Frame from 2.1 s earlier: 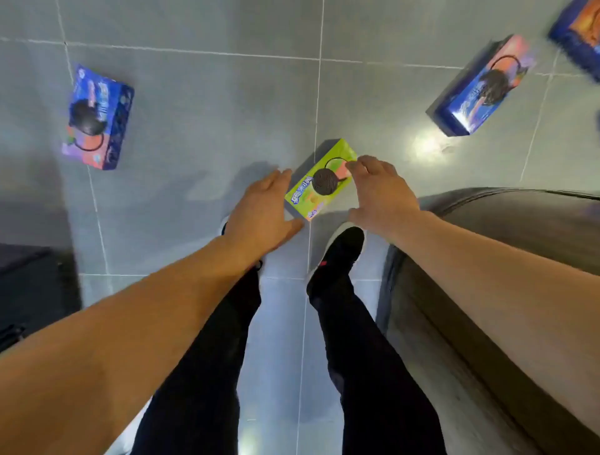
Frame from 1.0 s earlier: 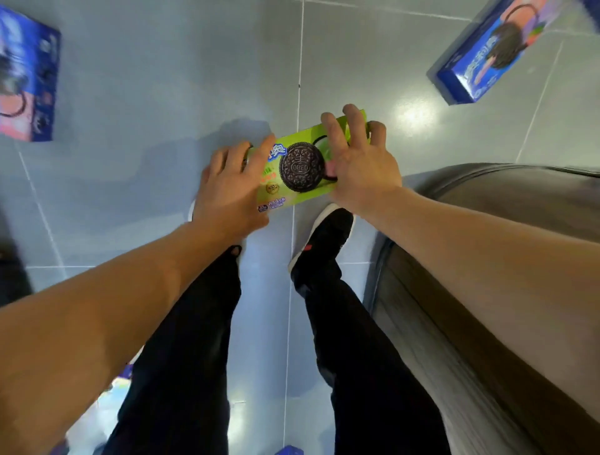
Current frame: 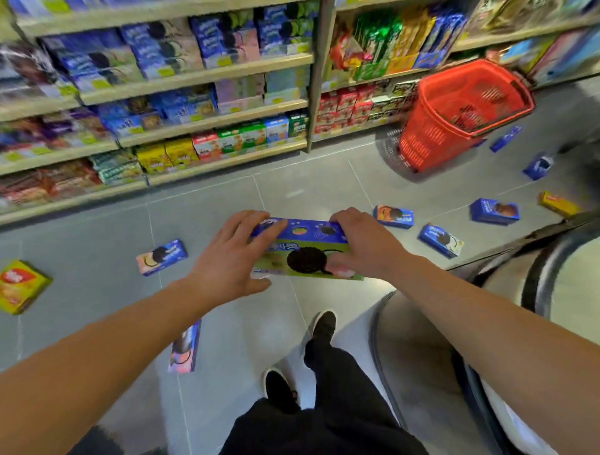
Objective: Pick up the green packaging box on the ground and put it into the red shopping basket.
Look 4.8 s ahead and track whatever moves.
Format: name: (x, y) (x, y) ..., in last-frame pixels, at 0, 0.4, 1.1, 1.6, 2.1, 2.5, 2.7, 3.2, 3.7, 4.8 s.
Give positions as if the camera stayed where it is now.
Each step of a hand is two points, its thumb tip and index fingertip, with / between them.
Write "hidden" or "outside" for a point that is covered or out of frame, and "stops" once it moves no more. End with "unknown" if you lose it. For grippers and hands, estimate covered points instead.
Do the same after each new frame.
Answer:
green Oreo box with blue sides: (305, 249) (350, 163) (416, 31) (474, 15) (524, 5) (527, 29) (518, 49) (473, 107) (459, 127) (464, 119)
left hand: (267, 277)/(279, 219) (325, 171)/(326, 143) (394, 32)/(404, 15) (457, 8)/(465, 7) (507, 0)/outside (510, 26)/(516, 24) (504, 47)/(508, 44) (460, 105)/(464, 102) (450, 124)/(452, 120) (523, 42)/(528, 48)
right hand: (328, 264)/(331, 231) (370, 183)/(378, 155) (424, 58)/(440, 40) (473, 43)/(492, 35) (523, 26)/(539, 21) (529, 41)/(539, 43) (521, 58)/(528, 64) (479, 117)/(483, 116) (468, 136)/(470, 136) (505, 70)/(521, 78)

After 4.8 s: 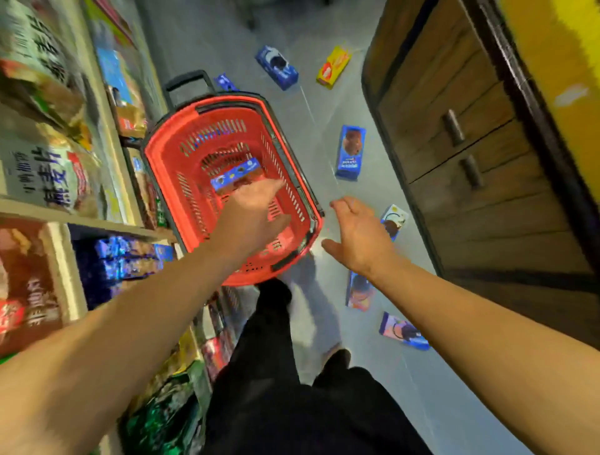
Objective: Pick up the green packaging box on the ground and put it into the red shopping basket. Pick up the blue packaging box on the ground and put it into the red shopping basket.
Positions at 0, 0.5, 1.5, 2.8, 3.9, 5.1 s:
blue and orange Oreo box: (359, 290) (359, 290) (359, 290) (375, 289) (532, 355) (235, 175)
left hand: (288, 217)/(279, 190) (425, 346)/(411, 304) (375, 313)/(364, 296) (373, 300)/(367, 288) (529, 388)/(506, 284) (214, 200)/(192, 168)
right hand: (323, 243)/(334, 209) (468, 369)/(488, 334) (395, 329)/(404, 317) (379, 302)/(381, 304) (571, 390)/(569, 324) (268, 177)/(243, 137)

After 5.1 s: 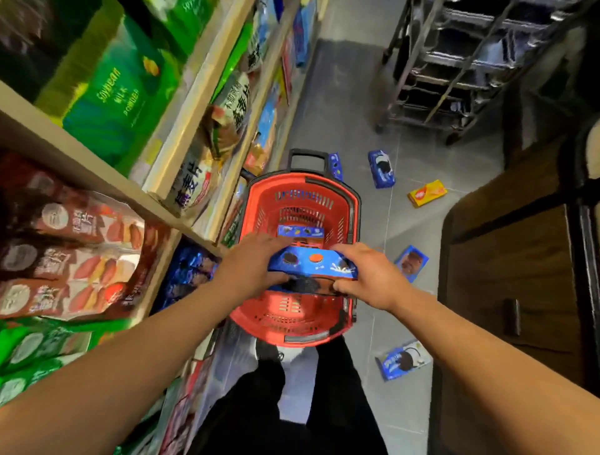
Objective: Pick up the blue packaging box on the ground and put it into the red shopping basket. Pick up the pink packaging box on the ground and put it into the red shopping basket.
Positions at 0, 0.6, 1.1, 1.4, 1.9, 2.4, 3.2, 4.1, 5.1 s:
blue and orange Oreo box: (312, 268) (300, 233) (298, 240) stops
left hand: (288, 280)/(286, 245) (290, 241)/(286, 227) (291, 246)/(286, 235) (290, 247)/(287, 236) (293, 250)/(289, 238) (300, 275)/(301, 259) outside outside outside/(369, 453)
right hand: (335, 286)/(333, 245) (323, 247)/(318, 229) (312, 242)/(310, 232) (312, 247)/(311, 234) (309, 252)/(313, 238) (332, 293)/(349, 268) outside outside outside

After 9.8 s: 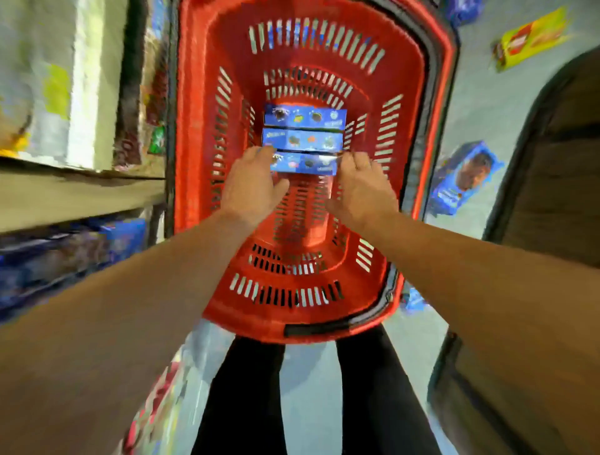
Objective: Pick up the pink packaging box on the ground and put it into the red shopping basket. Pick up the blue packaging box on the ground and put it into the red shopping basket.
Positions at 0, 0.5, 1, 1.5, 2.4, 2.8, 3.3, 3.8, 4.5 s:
blue and white coconut Oreo box: (415, 300) (415, 300) (415, 300) (415, 300) (431, 300) (452, 345) outside outside hidden
left hand: (286, 183)/(274, 157) outside/(469, 341) outside (483, 425)/(478, 386) (410, 309)/(408, 301) (429, 356)/(422, 345) outside outside unknown
right hand: (329, 195)/(340, 166) outside/(582, 425) outside (500, 446)/(520, 425) (414, 317)/(406, 317) (434, 373)/(426, 378) outside outside unknown

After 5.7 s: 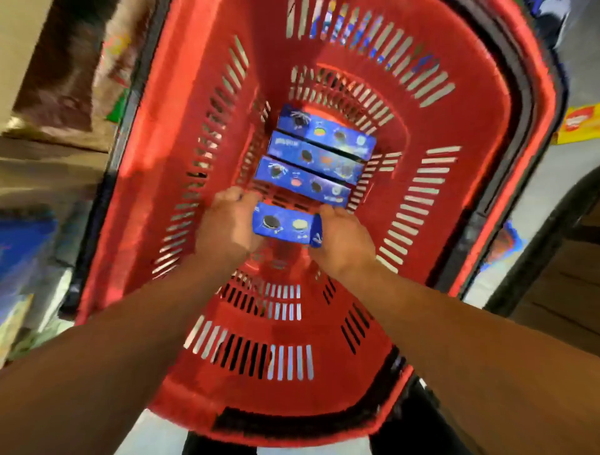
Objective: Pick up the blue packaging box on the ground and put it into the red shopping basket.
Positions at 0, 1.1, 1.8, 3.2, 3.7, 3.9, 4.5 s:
blue and white coconut Oreo box: (286, 225) (290, 209) (301, 206) (301, 206) hidden hidden hidden
blue Oreo chocolate cake box: (502, 245) (502, 245) (502, 245) (502, 245) (502, 245) (492, 247) (532, 249)
left hand: (260, 233)/(258, 208) (273, 223)/(265, 188) unknown
right hand: (312, 247)/(321, 216) (304, 239)/(321, 201) unknown

